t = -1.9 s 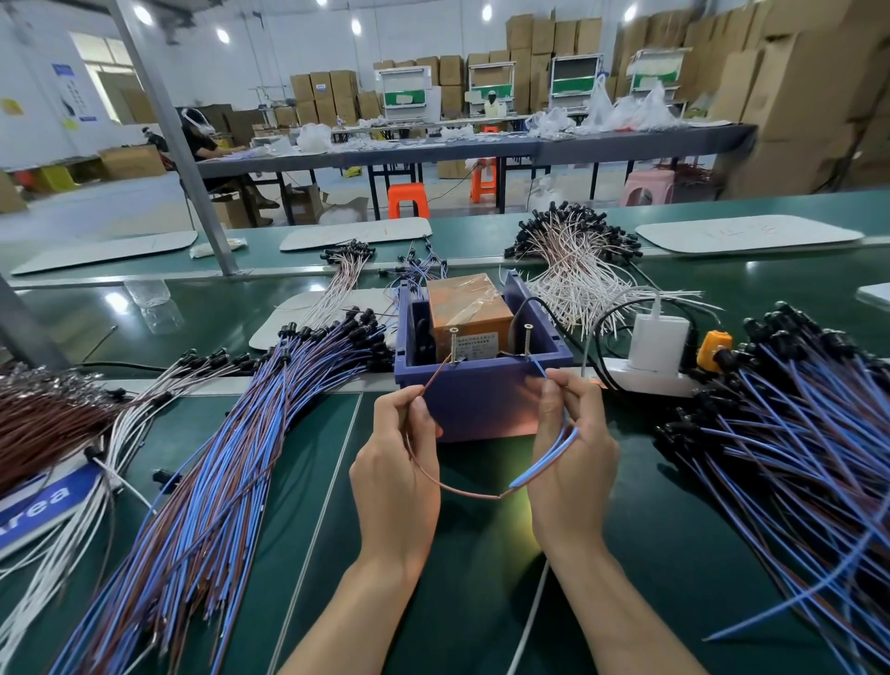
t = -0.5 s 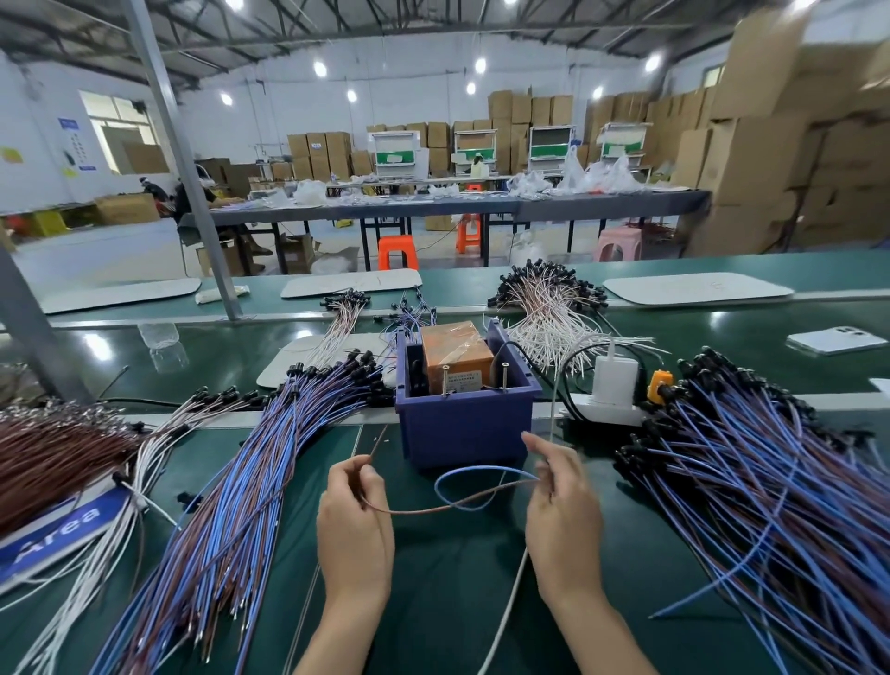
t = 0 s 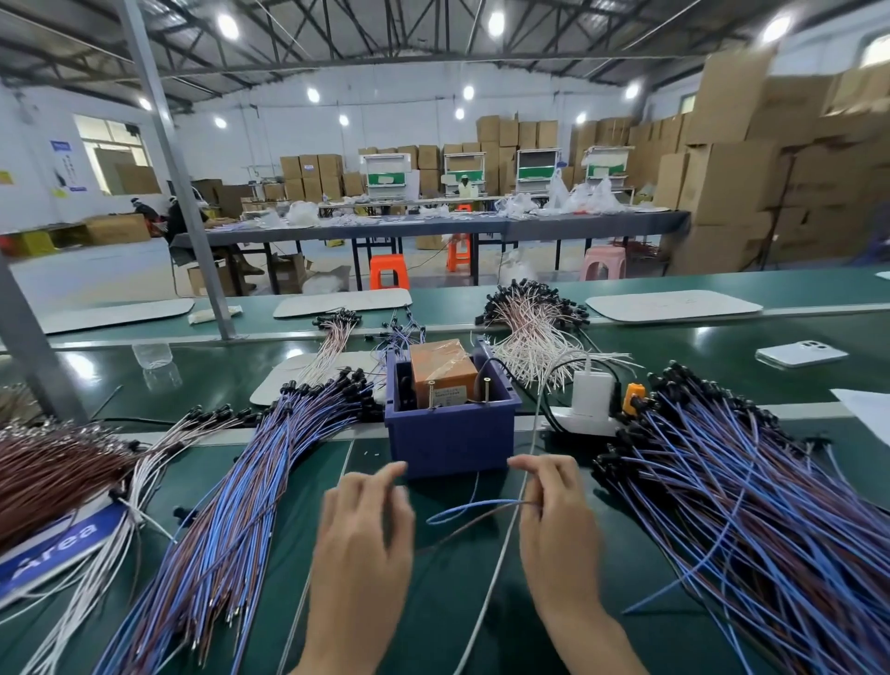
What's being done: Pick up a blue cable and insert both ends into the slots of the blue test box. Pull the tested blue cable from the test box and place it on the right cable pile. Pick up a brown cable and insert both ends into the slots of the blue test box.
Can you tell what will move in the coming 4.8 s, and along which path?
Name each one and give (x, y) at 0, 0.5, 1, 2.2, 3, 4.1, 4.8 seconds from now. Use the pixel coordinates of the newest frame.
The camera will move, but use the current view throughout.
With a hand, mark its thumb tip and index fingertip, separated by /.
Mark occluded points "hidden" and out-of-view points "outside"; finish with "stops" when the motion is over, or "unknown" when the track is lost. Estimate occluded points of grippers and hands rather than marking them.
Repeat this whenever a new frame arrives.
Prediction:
blue and brown cable with black socket: (480, 507) (540, 316) (631, 376) hidden hidden hidden hidden
blue and brown cable with black socket: hidden hidden hidden hidden hidden (336, 544) (510, 474)
left hand: (406, 494)/(406, 468) (535, 347)/(539, 357) (565, 290)/(601, 304) (682, 379)/(679, 424) (254, 412)/(253, 434) (498, 493)/(500, 485) (443, 475)/(456, 461)
right hand: (533, 475)/(511, 462) (605, 316)/(672, 246) (713, 393)/(675, 372) (795, 455)/(781, 424) (427, 486)/(417, 489) (495, 471)/(484, 439) (517, 438)/(474, 448)

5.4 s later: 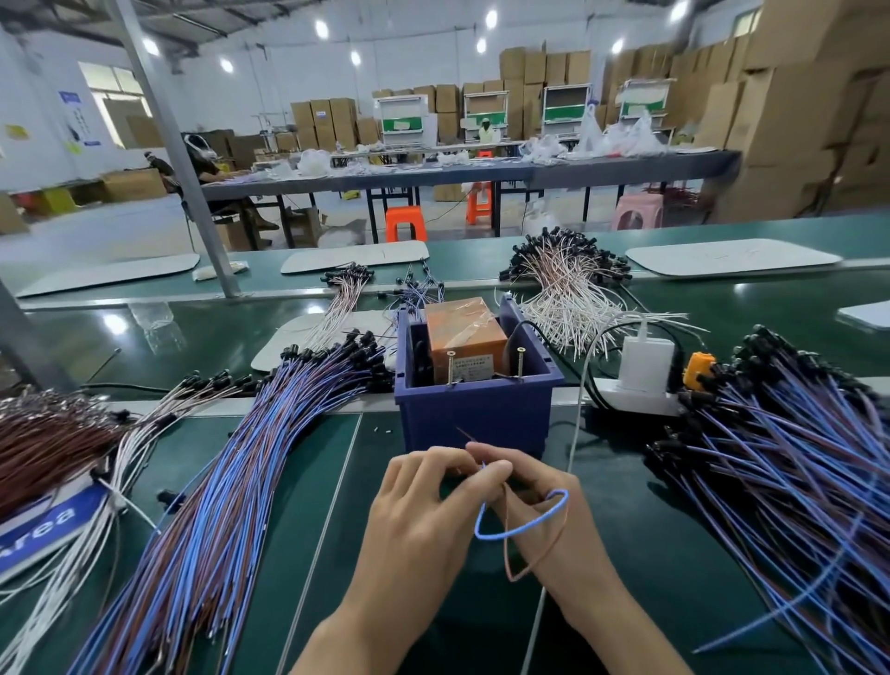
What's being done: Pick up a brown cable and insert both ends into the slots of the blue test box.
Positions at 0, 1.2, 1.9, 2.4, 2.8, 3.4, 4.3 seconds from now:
blue and brown cable with black socket: (531, 525) (526, 479) (524, 470) (524, 470) (522, 470) (523, 475) (508, 486)
left hand: (466, 488)/(497, 459) (404, 444)/(422, 456) (405, 447)/(421, 453) (410, 448)/(425, 455) (410, 447)/(425, 457) (400, 441)/(418, 446) (396, 443)/(412, 436)
right hand: (479, 478)/(468, 446) (566, 441)/(553, 409) (554, 443)/(542, 415) (554, 444)/(541, 415) (552, 441)/(540, 414) (565, 439)/(551, 413) (560, 474)/(548, 399)

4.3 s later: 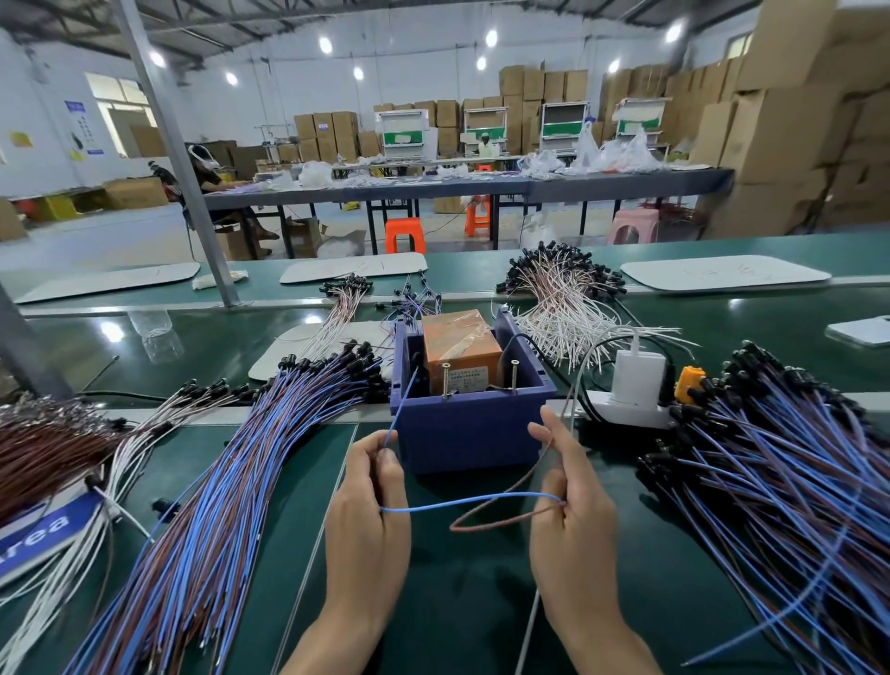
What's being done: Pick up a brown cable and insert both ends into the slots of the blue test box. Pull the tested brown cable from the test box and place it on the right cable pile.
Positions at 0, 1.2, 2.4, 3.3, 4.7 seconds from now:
blue and brown cable with black socket: (501, 497) (498, 514) (489, 391) hidden hidden
left hand: (391, 453)/(407, 446) (499, 517)/(497, 513) (482, 372)/(498, 357) (792, 356)/(764, 402) (235, 427)/(235, 440)
right hand: (552, 485)/(541, 411) (512, 474)/(506, 435) (535, 440)/(508, 407) outside (480, 497)/(459, 492)

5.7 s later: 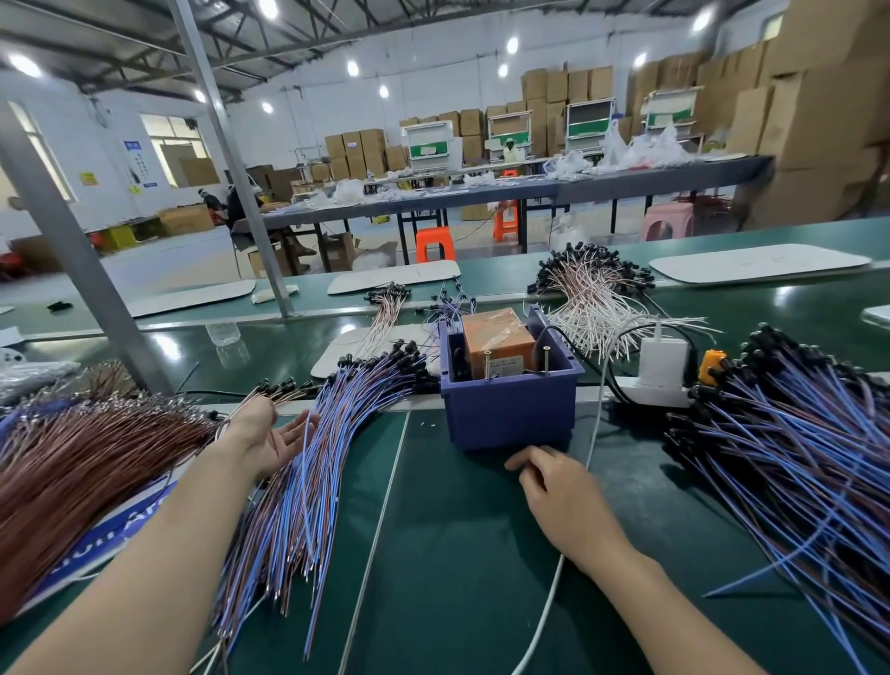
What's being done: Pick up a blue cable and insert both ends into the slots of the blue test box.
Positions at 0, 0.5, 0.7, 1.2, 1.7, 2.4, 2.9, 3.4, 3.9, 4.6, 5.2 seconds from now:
blue and brown cable with black socket: hidden (376, 376) (501, 400) (549, 430) (575, 524) (523, 524) (518, 522) (546, 515) (554, 500) (541, 485) (548, 483)
left hand: (280, 423)/(302, 416) (400, 329)/(414, 329) (483, 377)/(481, 398) (473, 425)/(491, 419) (548, 451)/(552, 438) (528, 451)/(535, 443) (530, 451)/(528, 457) (509, 448)/(497, 453) (467, 426)/(473, 393) (464, 414)/(472, 419) (474, 420)/(480, 424)
right hand: (526, 466)/(507, 466) (541, 444)/(554, 399) (542, 439)/(607, 386) (660, 421)/(631, 422) (576, 430)/(579, 398) (532, 463)/(515, 433) (528, 463)/(513, 430) (550, 444)/(540, 447) (598, 423)/(585, 404) (574, 411)/(563, 391) (570, 412)/(563, 398)

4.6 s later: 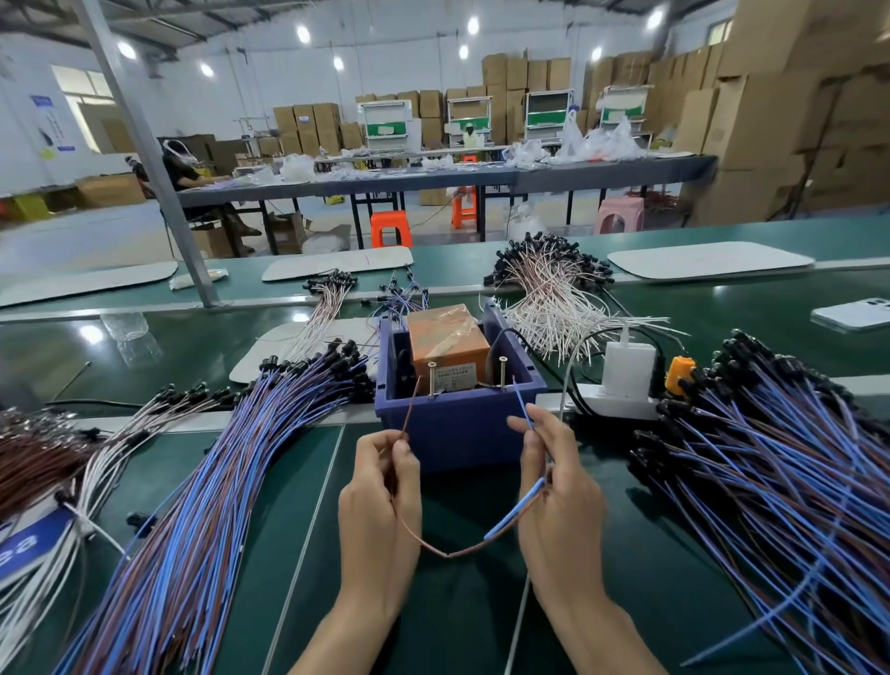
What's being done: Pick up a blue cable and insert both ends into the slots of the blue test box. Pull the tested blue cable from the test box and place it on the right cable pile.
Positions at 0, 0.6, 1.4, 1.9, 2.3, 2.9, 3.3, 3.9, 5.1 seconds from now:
blue and brown cable with black socket: (494, 533) (502, 529) (500, 531) (501, 537) (496, 552) (459, 546) (472, 553) (529, 294) hidden
left hand: (403, 442)/(412, 448) (414, 450)/(422, 454) (415, 452)/(424, 453) (402, 449)/(411, 448) (401, 450)/(413, 452) (360, 483)/(360, 482) (410, 501)/(421, 484) (564, 295)/(577, 312) (690, 500)/(670, 512)
right hand: (534, 441)/(521, 412) (530, 441)/(522, 421) (528, 439)/(517, 423) (536, 441)/(525, 420) (528, 444)/(519, 421) (558, 492)/(528, 462) (537, 483)/(518, 483) (623, 329)/(578, 288) (781, 495)/(761, 448)

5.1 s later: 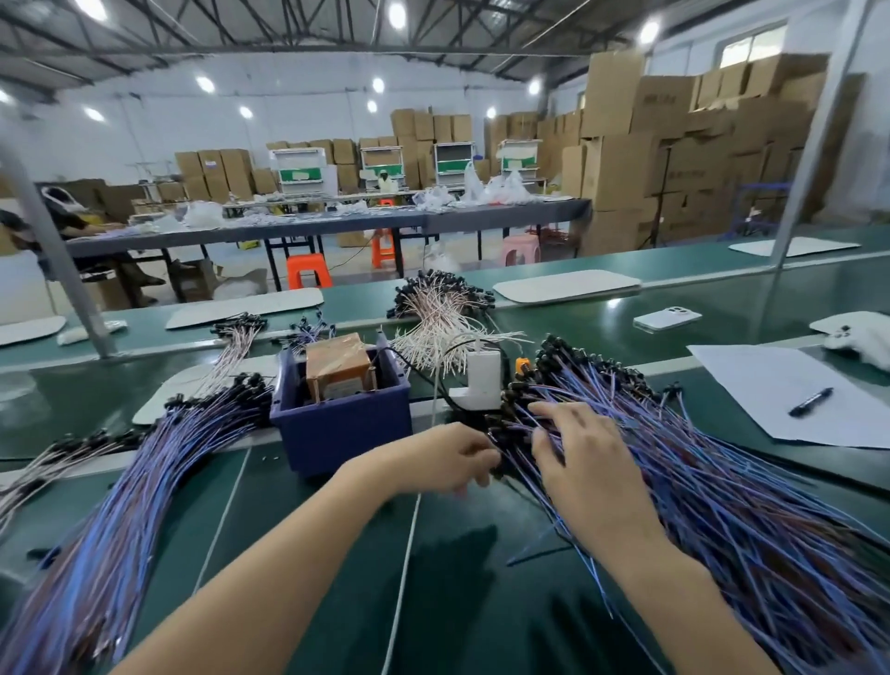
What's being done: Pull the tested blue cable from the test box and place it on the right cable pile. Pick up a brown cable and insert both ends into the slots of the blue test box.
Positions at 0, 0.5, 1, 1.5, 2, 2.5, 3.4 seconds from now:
left hand: (498, 450)/(493, 464) (234, 466)/(232, 484) (118, 486)/(133, 492) (157, 468)/(173, 458) (204, 449)/(204, 435) (202, 427)/(205, 426) (374, 436)/(364, 445)
right hand: (534, 430)/(529, 404) (326, 493)/(310, 499) (338, 492)/(324, 498) (343, 487)/(330, 492) (346, 481)/(335, 486) (350, 475)/(339, 481) (409, 424)/(449, 384)

